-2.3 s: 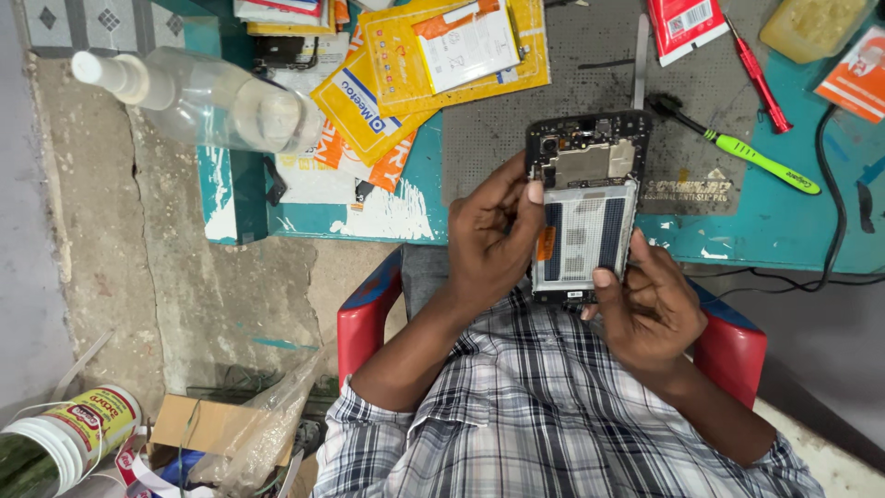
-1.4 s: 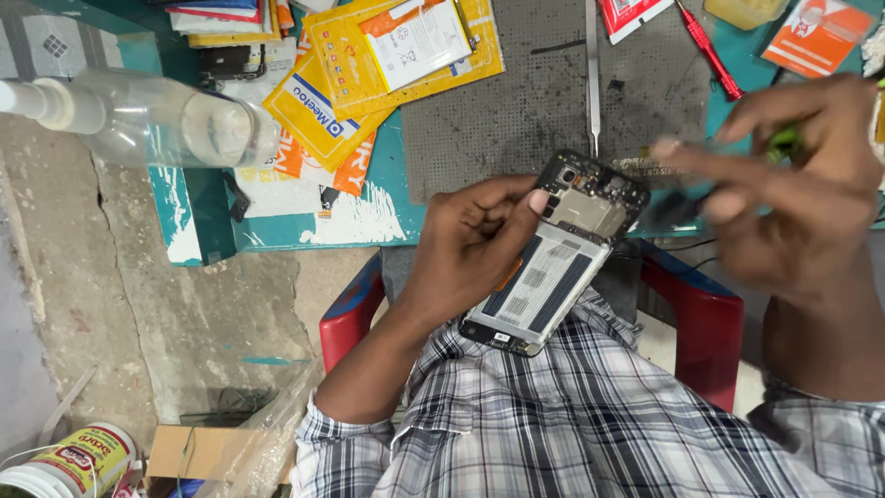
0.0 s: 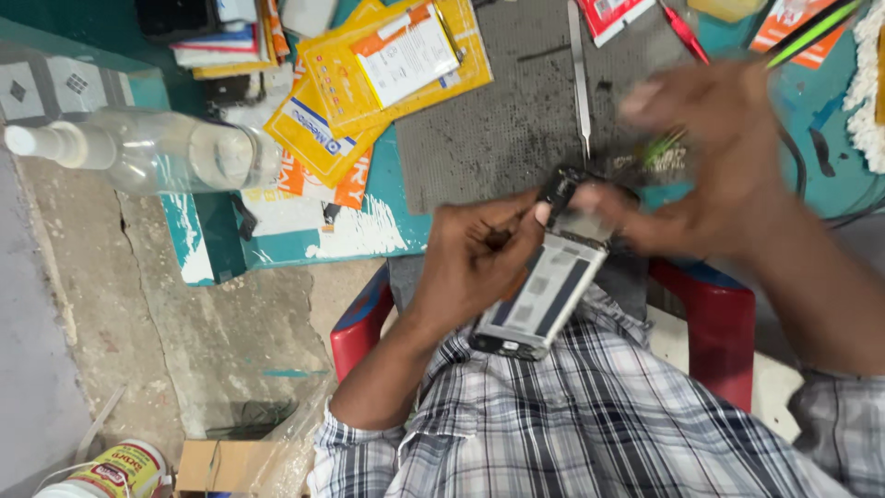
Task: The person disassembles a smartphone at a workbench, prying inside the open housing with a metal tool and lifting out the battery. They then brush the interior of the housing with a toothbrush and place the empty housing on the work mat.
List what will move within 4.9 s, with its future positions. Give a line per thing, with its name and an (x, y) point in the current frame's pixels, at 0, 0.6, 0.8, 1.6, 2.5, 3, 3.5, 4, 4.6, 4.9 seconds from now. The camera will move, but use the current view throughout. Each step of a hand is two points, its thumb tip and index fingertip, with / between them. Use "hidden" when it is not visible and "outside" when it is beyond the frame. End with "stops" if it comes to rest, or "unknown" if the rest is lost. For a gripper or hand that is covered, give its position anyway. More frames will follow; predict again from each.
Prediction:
opened smartphone housing: (550, 266) (551, 274) (546, 271) (545, 270) (548, 262) (529, 218) (517, 206) (539, 220) (550, 236) (546, 238)
green and black toothbrush: (705, 111) (712, 95) (695, 92) (699, 114) (636, 186) (673, 160) (677, 141) (685, 134) (660, 130) (646, 126)
left hand: (543, 217)/(558, 192) (541, 227)/(557, 205) (535, 225)/(548, 200) (526, 220)/(534, 196) (511, 220)/(514, 186) (483, 207)/(472, 172) (476, 206)/(458, 175) (487, 209)/(472, 181) (507, 208)/(499, 176) (506, 208)/(501, 176)
right hand: (593, 198)/(647, 98) (606, 186)/(673, 95) (586, 182)/(640, 87) (621, 141)/(685, 64) (580, 193)/(577, 159) (566, 194)/(650, 103) (571, 183)/(662, 112) (587, 166)/(699, 63) (563, 164)/(657, 55) (544, 160)/(638, 54)

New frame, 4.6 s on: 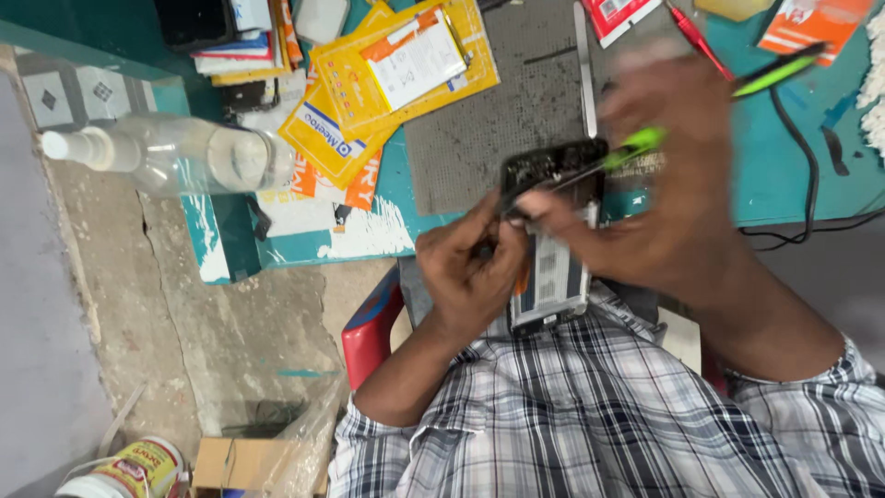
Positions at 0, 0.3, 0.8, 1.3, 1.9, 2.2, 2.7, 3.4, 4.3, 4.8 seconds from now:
opened smartphone housing: (552, 238) (548, 239) (541, 233) (518, 226) (488, 182) (470, 201) (473, 216) (470, 215) (416, 190) (406, 183)
green and black toothbrush: (653, 136) (639, 132) (692, 82) (718, 85) (615, 250) (594, 257) (612, 178) (590, 148) (611, 209) (615, 225)
left hand: (510, 211)/(503, 179) (509, 211)/(504, 180) (498, 205)/(487, 175) (461, 190)/(458, 164) (406, 170)/(431, 151) (503, 202)/(481, 182) (523, 225)/(501, 198) (519, 220)/(486, 187) (466, 198)/(445, 181) (433, 183)/(396, 159)
right hand: (562, 168)/(649, 64) (544, 164)/(631, 63) (587, 116)/(701, 7) (627, 146)/(737, 55) (569, 266)/(572, 220) (558, 275)/(551, 221) (526, 178)/(526, 168) (511, 165)/(523, 158) (539, 235)/(548, 195) (551, 220)/(533, 188)

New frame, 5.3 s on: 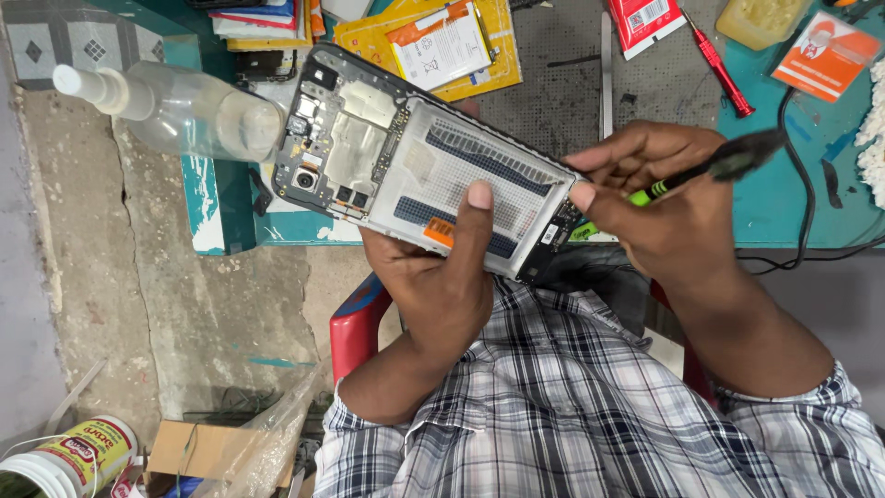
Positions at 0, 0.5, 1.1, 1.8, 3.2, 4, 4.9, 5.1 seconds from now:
opened smartphone housing: (429, 166) (499, 197) (498, 208) (436, 166) (504, 190) (437, 158) (380, 160) (383, 158)
green and black toothbrush: (650, 192) (676, 152) (679, 163) (658, 220) (665, 157) (646, 238) (613, 248) (605, 251)
left hand: (482, 189)/(432, 143) (543, 243)/(513, 198) (537, 249)/(519, 201) (485, 202)/(453, 167) (537, 230)/(500, 177) (485, 193)/(429, 151) (414, 195)/(413, 107) (401, 186)/(401, 96)
right hand: (571, 189)/(570, 164) (574, 142)/(588, 125) (567, 170)/(575, 134) (572, 238)/(564, 197) (602, 173)/(587, 131) (582, 244)/(575, 196) (559, 230)/(529, 202) (546, 219)/(527, 204)

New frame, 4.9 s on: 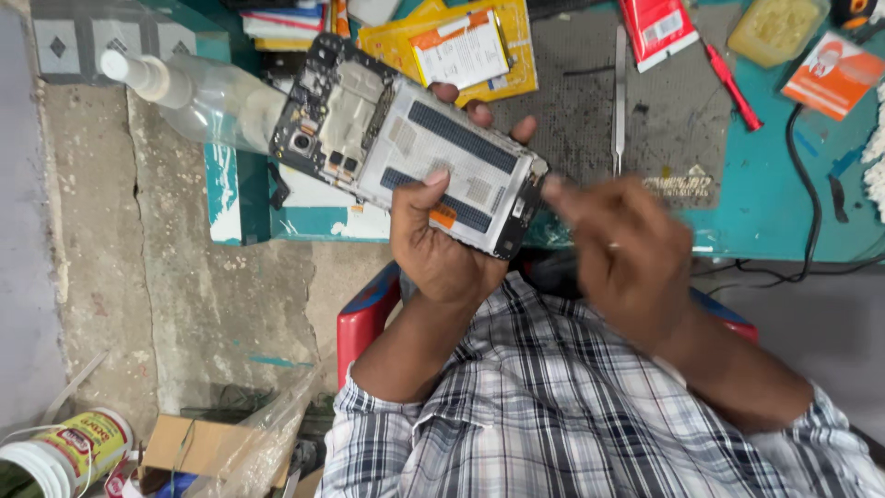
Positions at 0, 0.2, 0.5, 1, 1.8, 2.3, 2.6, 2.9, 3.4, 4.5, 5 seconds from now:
opened smartphone housing: (408, 145) (410, 144) (485, 150) (478, 142) (475, 143) (466, 146) (461, 140) (461, 136) (443, 128) (541, 141) (563, 176)
green and black toothbrush: (630, 238) (622, 240) (610, 242) (677, 179) (643, 186) (686, 157) (671, 145) (684, 137) (695, 134) (656, 252) (696, 163)
left hand: (439, 180)/(442, 97) (427, 170)/(430, 86) (433, 125)/(491, 88) (434, 124)/(490, 86) (439, 129)/(481, 90) (434, 135)/(463, 83) (440, 138)/(465, 82) (439, 135)/(463, 78) (455, 153)/(473, 74) (477, 140)/(473, 72) (553, 143)/(544, 91)
right hand: (575, 221)/(549, 191) (564, 209)/(548, 192) (584, 206)/(576, 195) (628, 155)/(630, 140) (558, 214)/(564, 198) (585, 199)/(591, 168) (575, 212)/(581, 184) (590, 177)/(595, 151) (609, 147)/(622, 133) (575, 221)/(598, 206) (649, 142)/(651, 109)

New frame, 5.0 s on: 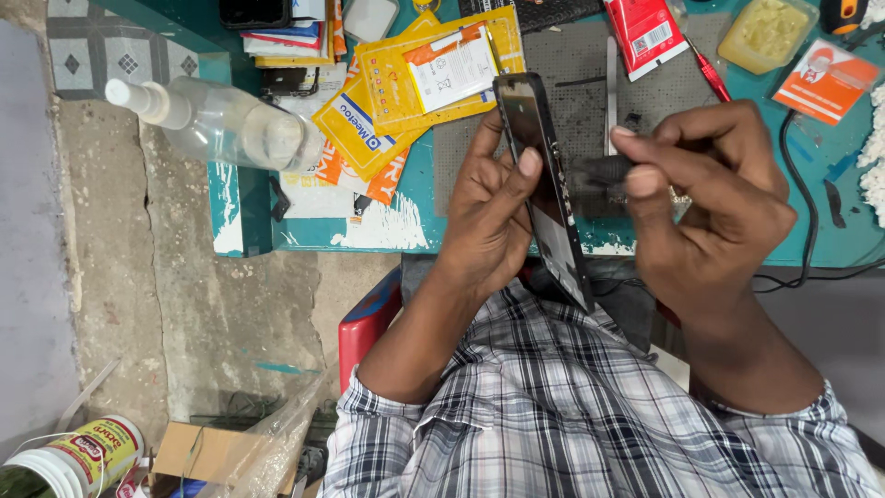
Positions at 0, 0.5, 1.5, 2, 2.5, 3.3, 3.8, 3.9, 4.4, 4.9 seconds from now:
opened smartphone housing: (546, 191) (540, 177) (550, 212) (540, 213) (541, 209) (494, 147) (546, 192) (543, 203) (526, 167) (489, 150)
green and black toothbrush: (664, 183) (689, 183) (667, 130) (646, 161) (681, 128) (632, 216) (651, 129) (638, 119) (643, 121) (663, 199)
left hand: (534, 161)/(526, 109) (533, 152)/(508, 103) (547, 184)/(514, 152) (536, 165)/(529, 137) (538, 174)/(528, 148) (453, 112)/(440, 94) (526, 149)/(509, 119) (524, 157)/(507, 127) (494, 139)/(477, 111) (452, 119)/(438, 97)
right hand: (619, 163)/(621, 132) (644, 177)/(641, 154) (608, 126)/(621, 114) (602, 146)/(611, 140) (572, 162)/(588, 153) (551, 240)/(556, 223) (561, 151)/(581, 137) (558, 127)/(581, 117) (577, 131)/(598, 120) (604, 204)/(617, 193)

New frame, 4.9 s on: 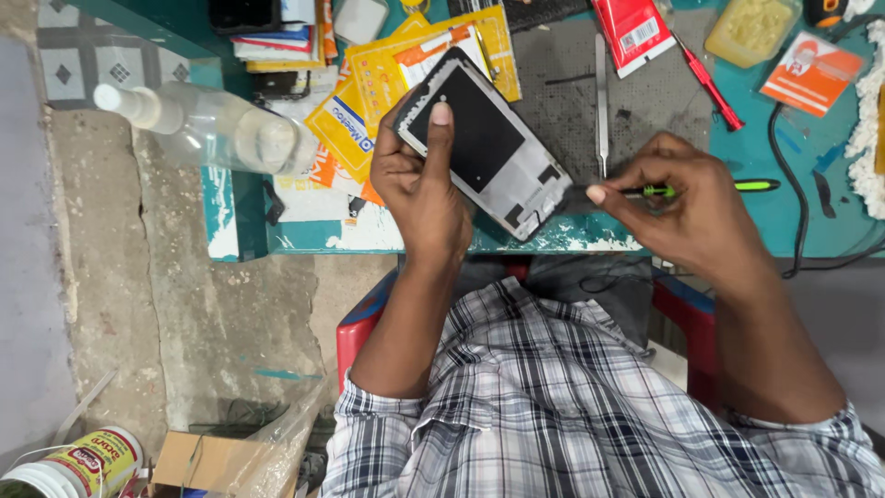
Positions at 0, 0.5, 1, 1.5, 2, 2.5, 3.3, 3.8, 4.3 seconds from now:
opened smartphone housing: (484, 145) (517, 168) (496, 133) (495, 126) (519, 189) (527, 124) (545, 109) (544, 107) (522, 130)
green and black toothbrush: (661, 191) (586, 149) (579, 166) (682, 185) (734, 124) (731, 102) stops
metal tweezers: (602, 108) (602, 108) (602, 108) (602, 108) (602, 108) (602, 108) (602, 108) (634, 71) (625, 84)
left hand: (446, 114)/(431, 92) (482, 142)/(477, 106) (443, 118)/(450, 94) (419, 108)/(417, 80) (458, 162)/(448, 137) (462, 150)/(450, 139) (488, 161)/(449, 128) (477, 165)/(442, 128) (339, 233)/(320, 234)
right hand: (602, 198)/(614, 186) (522, 140)/(514, 120) (517, 185)/(497, 161) (614, 192)/(604, 177) (707, 111)/(700, 76) (665, 161)/(684, 146) (622, 166)/(652, 139) (681, 125)/(688, 117) (799, 133)/(804, 123)

